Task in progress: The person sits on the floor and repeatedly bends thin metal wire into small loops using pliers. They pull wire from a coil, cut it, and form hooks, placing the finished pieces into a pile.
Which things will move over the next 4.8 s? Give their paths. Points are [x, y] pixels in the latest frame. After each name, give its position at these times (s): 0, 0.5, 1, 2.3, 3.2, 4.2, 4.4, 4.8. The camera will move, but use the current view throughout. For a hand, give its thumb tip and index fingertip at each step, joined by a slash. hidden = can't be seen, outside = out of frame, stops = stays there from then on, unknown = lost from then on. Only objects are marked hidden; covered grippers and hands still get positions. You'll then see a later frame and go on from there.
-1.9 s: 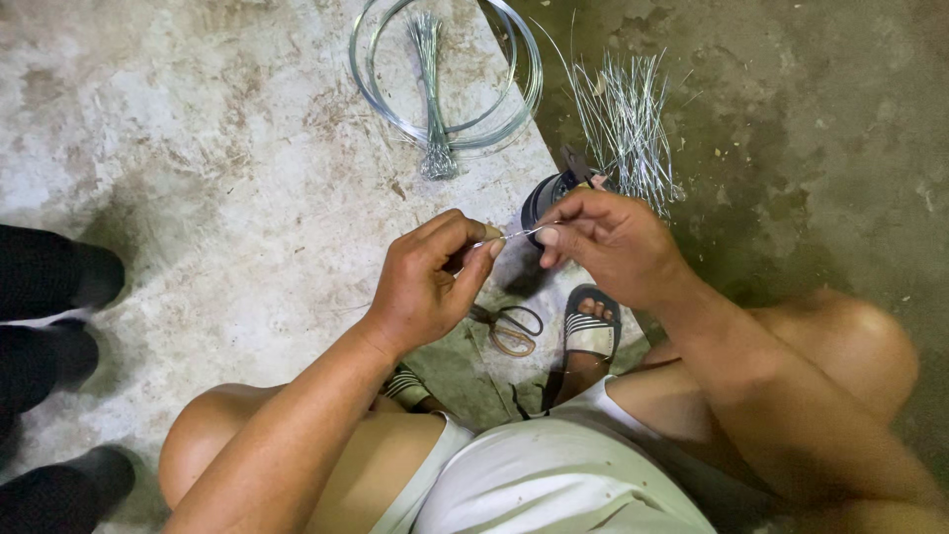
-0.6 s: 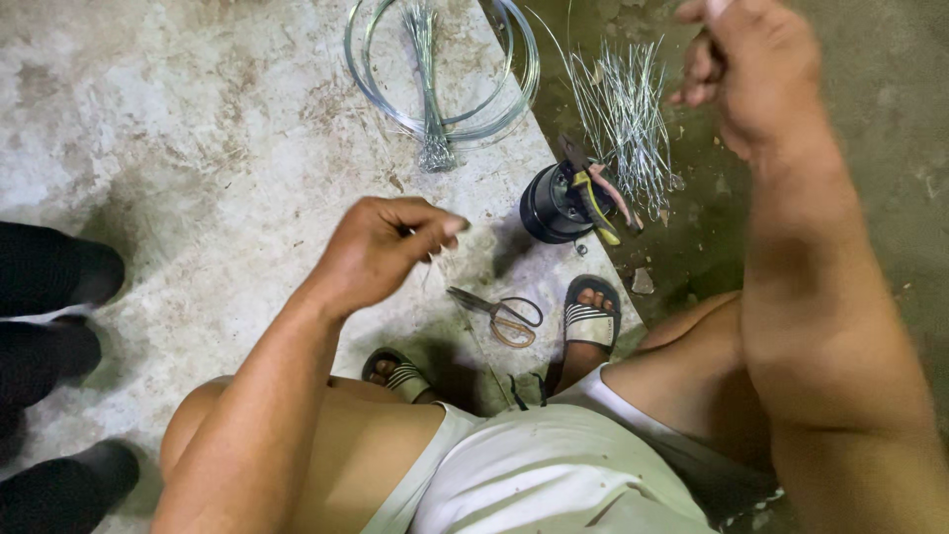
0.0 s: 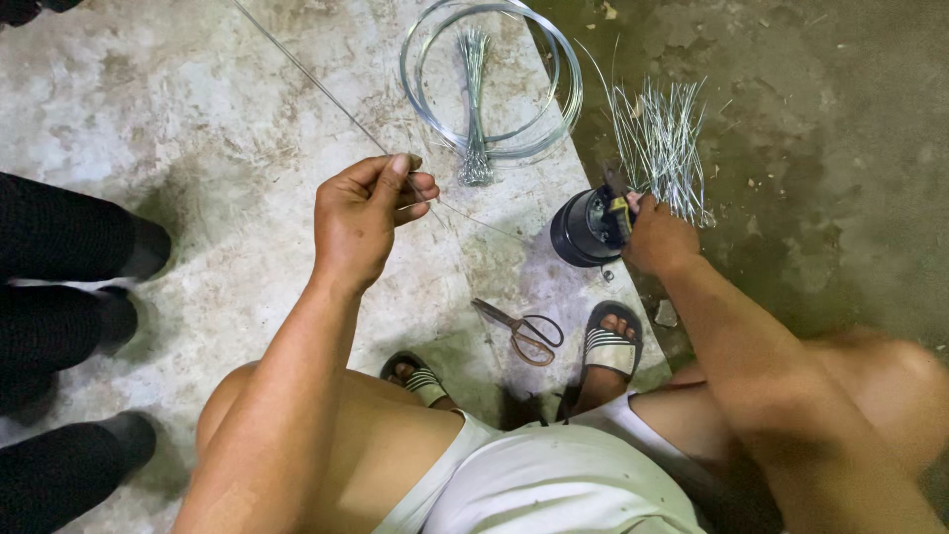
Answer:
pliers with yellow and pink handles: [623, 205] [584, 172] [475, 259] [484, 252] [459, 335] [526, 249] [485, 314] [556, 218]
few long thin wire strands: [353, 122] [282, 105] [251, 110] [268, 116] [363, 128] [403, 127] [383, 108] [498, 155]
left hand: [401, 161]/[417, 164] [353, 135]/[369, 126] [362, 151]/[375, 135] [394, 165]/[404, 150] [393, 158]/[403, 164] [434, 188]/[437, 188] [427, 179]/[429, 179] [462, 221]/[454, 213]
right hand: [621, 249]/[652, 205] [581, 221]/[572, 220] [485, 303]/[459, 309] [486, 287]/[464, 283] [475, 376]/[479, 368] [526, 289]/[525, 294] [514, 350]/[530, 339] [563, 261]/[574, 262]

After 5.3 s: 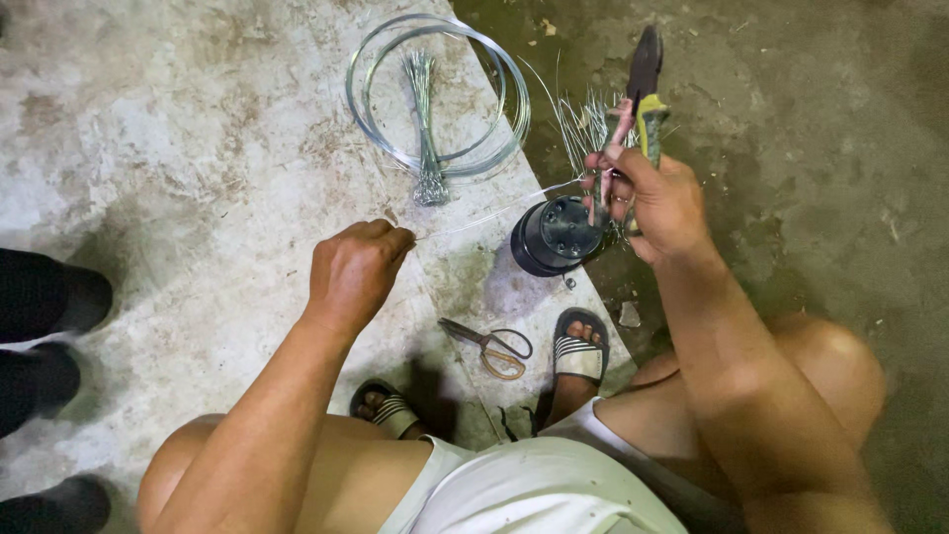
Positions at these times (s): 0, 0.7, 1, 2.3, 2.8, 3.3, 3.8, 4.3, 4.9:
pliers with yellow and pink handles: [639, 116] [604, 134] [634, 124] [708, 78] [653, 122] [524, 188] [502, 208] [542, 185] [542, 177]
few long thin wire strands: [497, 212] [478, 214] [484, 201] [575, 165] [528, 155] [411, 192] [435, 123] [544, 112] [558, 102]
left hand: [410, 247]/[408, 242] [376, 239]/[370, 233] [363, 244]/[364, 235] [374, 232]/[378, 230] [346, 241]/[316, 223] [476, 236]/[486, 238] [473, 239]/[474, 240] [481, 247]/[481, 242] [486, 256]/[493, 247]
right hand: [618, 147]/[606, 150] [592, 191]/[595, 192] [618, 171]/[623, 179] [677, 127]/[674, 132] [629, 151]/[619, 154] [502, 229]/[498, 231] [489, 252]/[490, 259] [521, 226]/[507, 223] [522, 220]/[512, 222]

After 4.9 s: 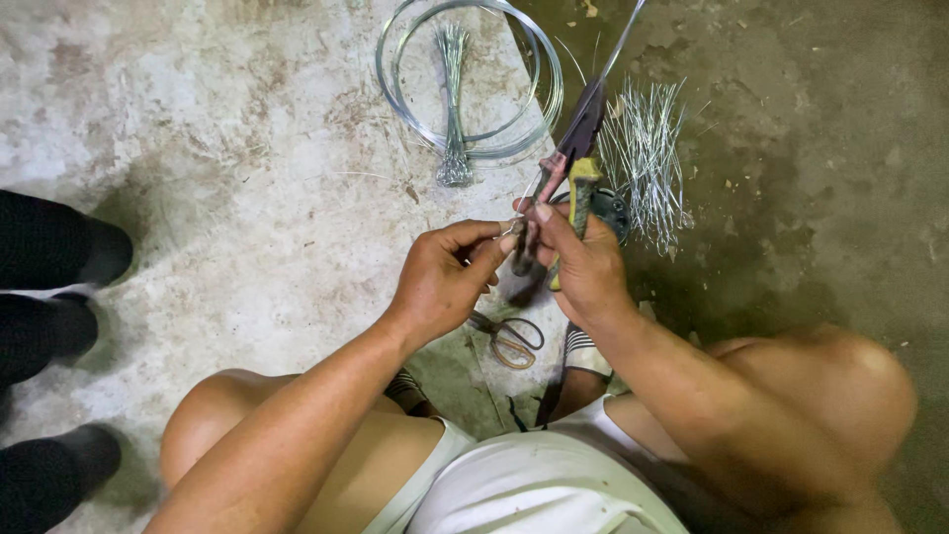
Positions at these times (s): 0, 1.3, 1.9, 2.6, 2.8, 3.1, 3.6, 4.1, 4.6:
pliers with yellow and pink handles: [571, 169] [526, 259] [530, 261] [525, 284] [520, 277] [529, 274] [534, 286] [542, 284] [534, 271]
few long thin wire strands: [596, 92] [560, 102] [565, 134] [646, 124] [617, 108] [588, 137] [652, 150] [646, 171] [592, 153]
left hand: [509, 246]/[516, 236] [447, 231]/[438, 229] [441, 231]/[442, 220] [447, 235]/[452, 230] [441, 231]/[444, 229] [440, 241]/[441, 229] [444, 245]/[450, 247] [451, 252]/[458, 261] [457, 251]/[445, 226]
right hand: [547, 212]/[536, 213] [524, 282]/[521, 258] [524, 291]/[518, 277] [547, 314]/[559, 336] [538, 308]/[536, 332] [539, 310]/[534, 322] [558, 319]/[546, 340] [549, 311]/[542, 317] [539, 300]/[535, 306]

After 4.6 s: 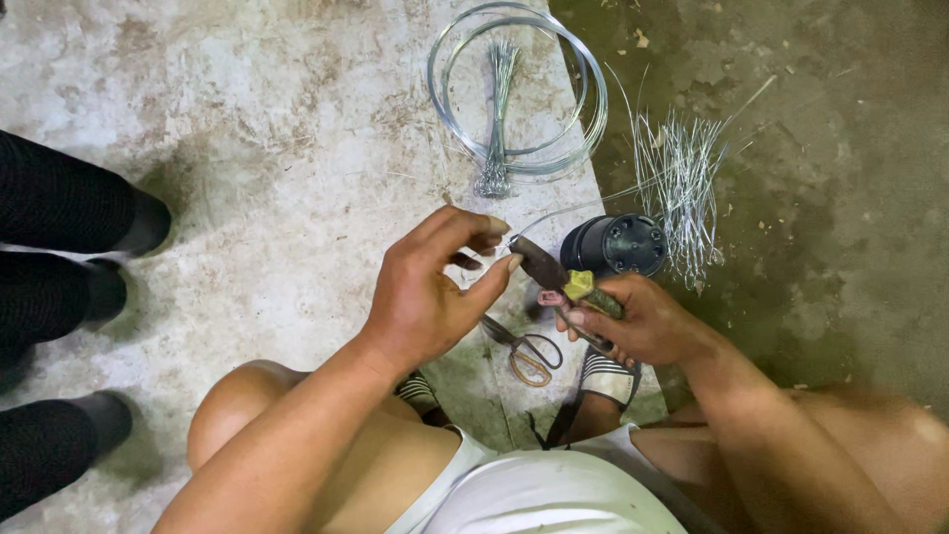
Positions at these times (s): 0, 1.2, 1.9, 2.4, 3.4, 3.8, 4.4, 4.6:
few long thin wire strands: [652, 178] [647, 130] [622, 123] [631, 127] [628, 121] [582, 102] [584, 106] [599, 115]
left hand: [507, 263]/[497, 237] [492, 243]/[493, 233] [497, 242]/[492, 241] [500, 237]/[497, 233] [501, 233]/[504, 237] [493, 225]/[507, 233] [495, 235]/[506, 250] [496, 240]/[509, 255]
right hand: [574, 318]/[567, 323] [567, 312]/[552, 290] [555, 324]/[537, 298] [554, 317]/[547, 299] [556, 321]/[540, 301] [556, 316]/[542, 294] [561, 321]/[549, 302] [559, 323]/[552, 307]

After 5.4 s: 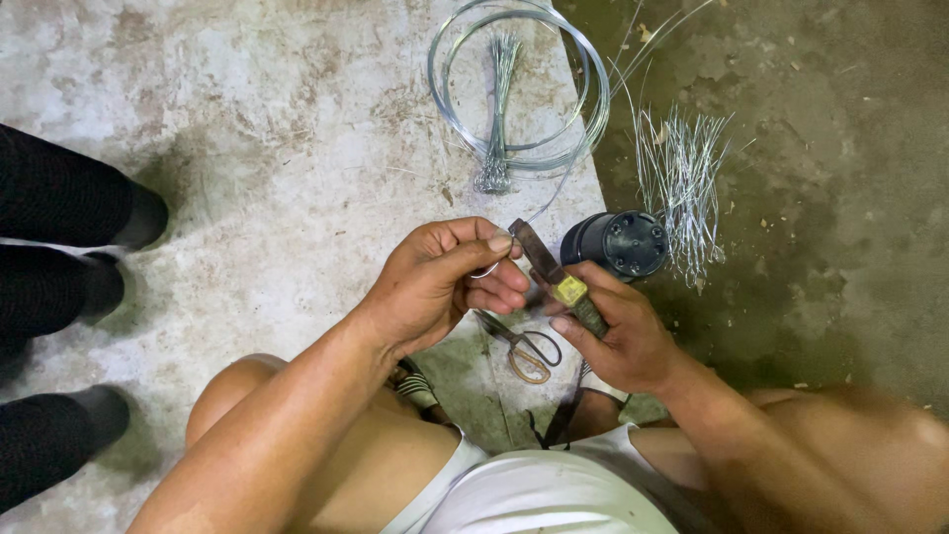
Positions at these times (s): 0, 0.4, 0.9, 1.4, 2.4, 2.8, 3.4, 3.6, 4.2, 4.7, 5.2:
pliers with yellow and pink handles: [568, 291] [567, 294] [562, 276] [587, 230] [594, 231] [592, 239] [561, 287] [557, 289] [562, 294] stops
few long thin wire strands: [596, 116] [592, 120] [591, 108] [520, 136] [594, 155] [566, 117] [636, 99] [616, 100] [652, 106] [673, 111] [655, 183]
left hand: [495, 241]/[510, 253] [502, 246]/[509, 258] [494, 240]/[490, 233] [526, 265]/[532, 255] [549, 280]/[548, 271] [525, 248]/[524, 238] [497, 232]/[491, 233] [497, 234]/[492, 235] [495, 246]/[500, 217] stops
right hand: [556, 324]/[553, 310] [555, 317]/[551, 303] [563, 304]/[556, 286] [563, 281]/[548, 274] [562, 285]/[556, 285] [569, 279]/[561, 273] [551, 324]/[537, 300] [547, 321]/[534, 300] [552, 325]/[546, 302] stops

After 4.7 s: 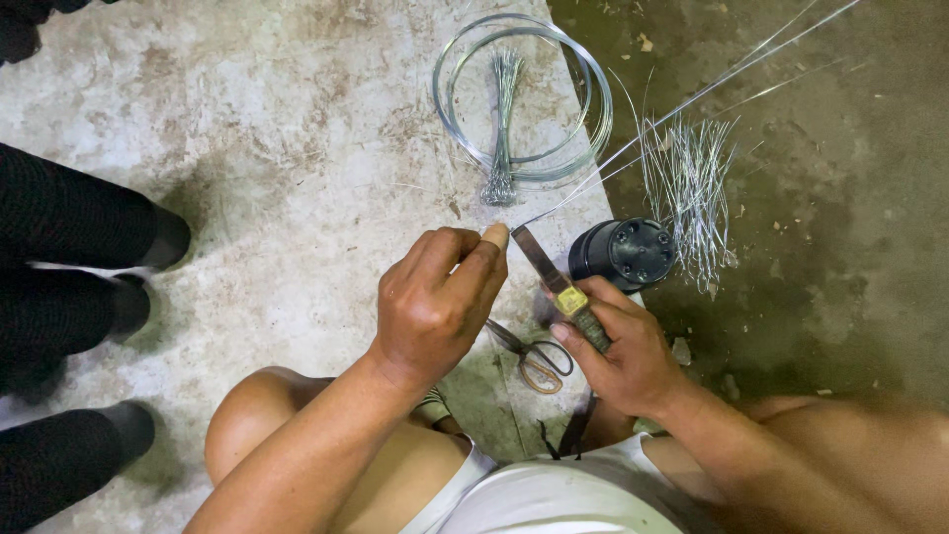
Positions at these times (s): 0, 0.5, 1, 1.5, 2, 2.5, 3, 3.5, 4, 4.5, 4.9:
few long thin wire strands: [667, 117] [653, 188] [621, 146] [583, 117] [562, 116] [580, 116] [625, 122] [645, 165] [628, 184] [624, 201] [627, 180]
left hand: [498, 250]/[498, 229] [499, 254]/[504, 226] [504, 245]/[500, 239] [498, 243]/[497, 231] [485, 239]/[496, 238] [486, 240]/[482, 224] [489, 254]/[496, 225] [478, 265]/[495, 223] stops
right hand: [558, 330]/[557, 314] [558, 333]/[549, 312] [556, 331]/[544, 310] [553, 331]/[542, 308] [560, 335]/[547, 309] [562, 334]/[552, 312] [561, 337]/[549, 311] [561, 344]/[548, 308] [562, 347]/[552, 327] [559, 355]/[548, 338] [564, 352]/[547, 320]

